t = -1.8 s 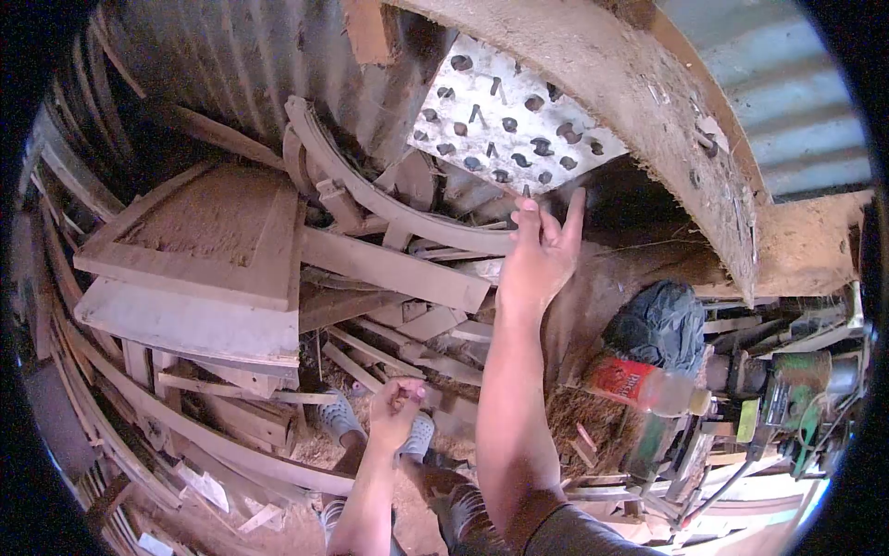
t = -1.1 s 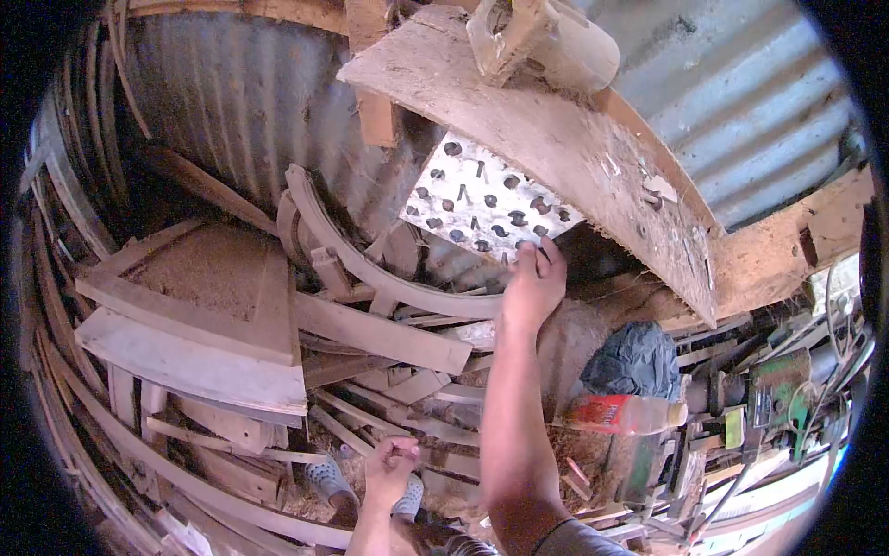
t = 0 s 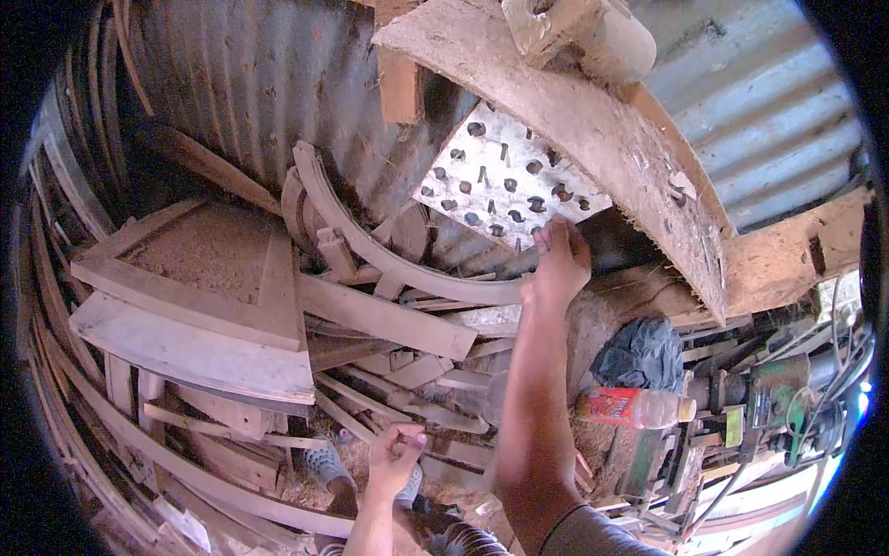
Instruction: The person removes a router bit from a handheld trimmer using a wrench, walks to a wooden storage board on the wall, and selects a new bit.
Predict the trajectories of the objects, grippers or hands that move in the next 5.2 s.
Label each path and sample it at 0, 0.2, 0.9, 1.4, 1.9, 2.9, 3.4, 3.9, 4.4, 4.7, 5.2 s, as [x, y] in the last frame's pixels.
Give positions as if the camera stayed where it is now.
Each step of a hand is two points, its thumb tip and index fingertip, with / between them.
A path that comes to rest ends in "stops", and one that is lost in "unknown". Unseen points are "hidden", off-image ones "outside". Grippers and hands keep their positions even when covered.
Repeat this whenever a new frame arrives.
small metal router bit: hidden [554, 254] [533, 309] [495, 344] [611, 427] hidden hidden hidden hidden hidden hidden
left hand: [423, 438]/[418, 431] [423, 438]/[420, 432] [424, 436]/[421, 428] [426, 439]/[424, 431] [448, 490]/[443, 482] unknown
right hand: [558, 222]/[559, 219] [570, 240]/[568, 233] [543, 324]/[536, 303] [500, 361]/[510, 332] [640, 414]/[620, 422] unknown

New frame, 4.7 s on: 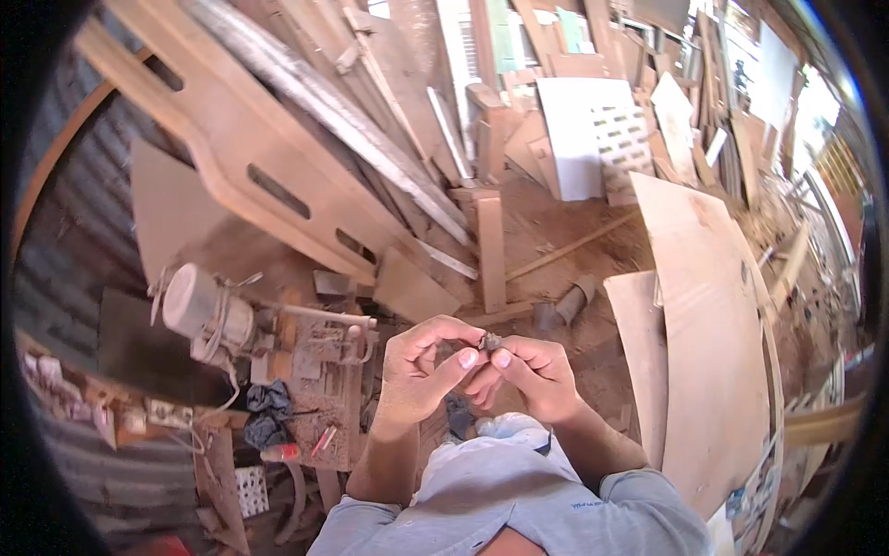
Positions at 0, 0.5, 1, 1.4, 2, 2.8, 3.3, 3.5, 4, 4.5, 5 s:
small metal router bit: [489, 342] [576, 262] [605, 192] [621, 178] [651, 145] [612, 71] [645, 74] [667, 85] [715, 114] [748, 130] [769, 138]
left hand: [473, 351]/[479, 337] [568, 258]/[568, 254] [596, 186]/[597, 189] [618, 173]/[619, 178] [646, 140]/[647, 145] [611, 73]/[612, 73] [643, 76]/[643, 76] [667, 81]/[666, 82] [712, 113]/[713, 115] [746, 129]/[746, 132] [768, 139]/[768, 140]
right hand: [500, 353]/[472, 363] [580, 270]/[569, 275] [609, 196]/[597, 204] [624, 179]/[615, 188] [654, 146]/[647, 152] [616, 72]/[615, 71] [647, 77]/[648, 70] [670, 84]/[672, 77] [712, 114]/[718, 112] [748, 129]/[752, 128] [769, 138]/[772, 138]

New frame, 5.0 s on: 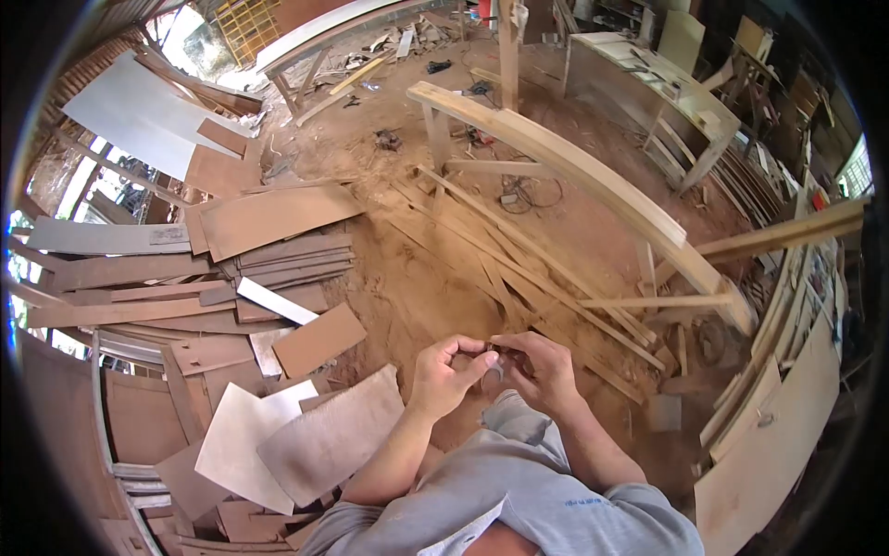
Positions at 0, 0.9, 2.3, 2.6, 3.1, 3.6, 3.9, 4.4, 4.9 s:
small metal router bit: [490, 347] [329, 83] [386, 18] [407, 12] outside outside outside outside outside
left hand: [489, 356]/[485, 348] [324, 86]/[327, 88] [383, 17]/[386, 18] [405, 12]/[407, 13] outside outside outside outside outside
right hand: [504, 356]/[497, 336] [330, 81]/[332, 82] [385, 17]/[389, 17] [407, 12]/[409, 13] outside outside outside outside outside

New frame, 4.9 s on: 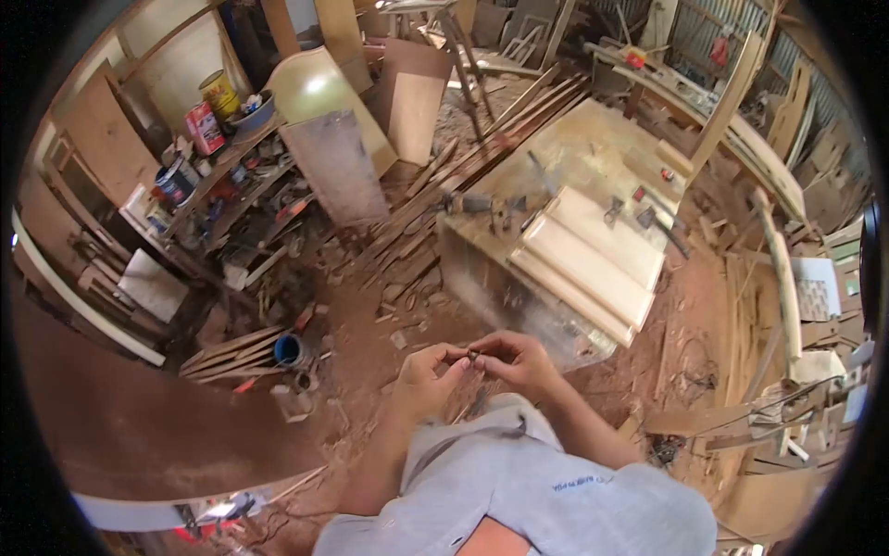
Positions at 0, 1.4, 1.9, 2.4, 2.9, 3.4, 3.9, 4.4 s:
left hand: [466, 363]/[466, 355] [375, 244]/[372, 249] [384, 229]/[383, 235] [365, 238]/[364, 243] [316, 269]/[318, 271] [396, 201]/[387, 211] [387, 199]/[373, 208] [377, 197]/[366, 205]
right hand: [478, 362]/[472, 350] [452, 356]/[454, 361] [449, 311]/[449, 318] [427, 331]/[428, 336] [462, 278]/[460, 281] [417, 216]/[417, 225] [386, 210]/[394, 220] [402, 205]/[410, 212]

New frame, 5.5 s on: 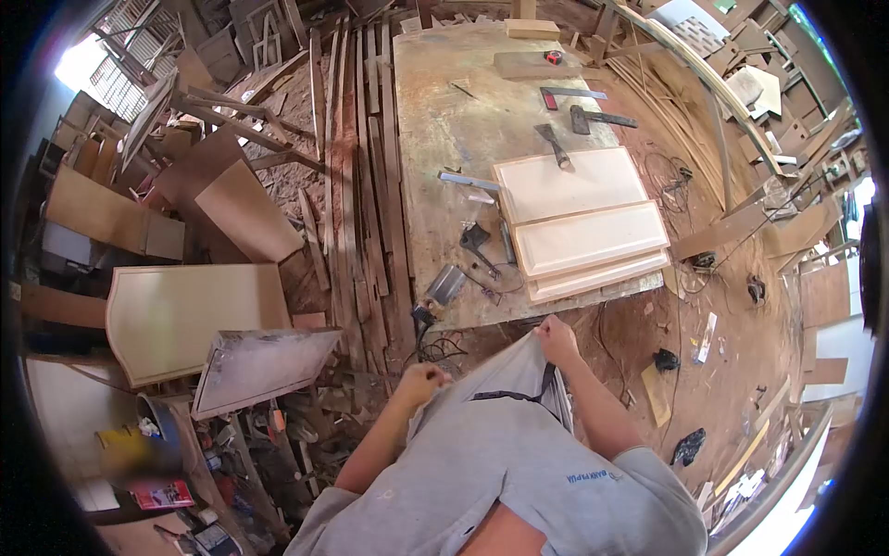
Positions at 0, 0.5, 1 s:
left hand: [445, 377]/[439, 378] [441, 386]/[430, 384] [459, 314]/[449, 311]
right hand: [528, 337]/[536, 340] [529, 359]/[532, 354] [516, 275]/[514, 275]

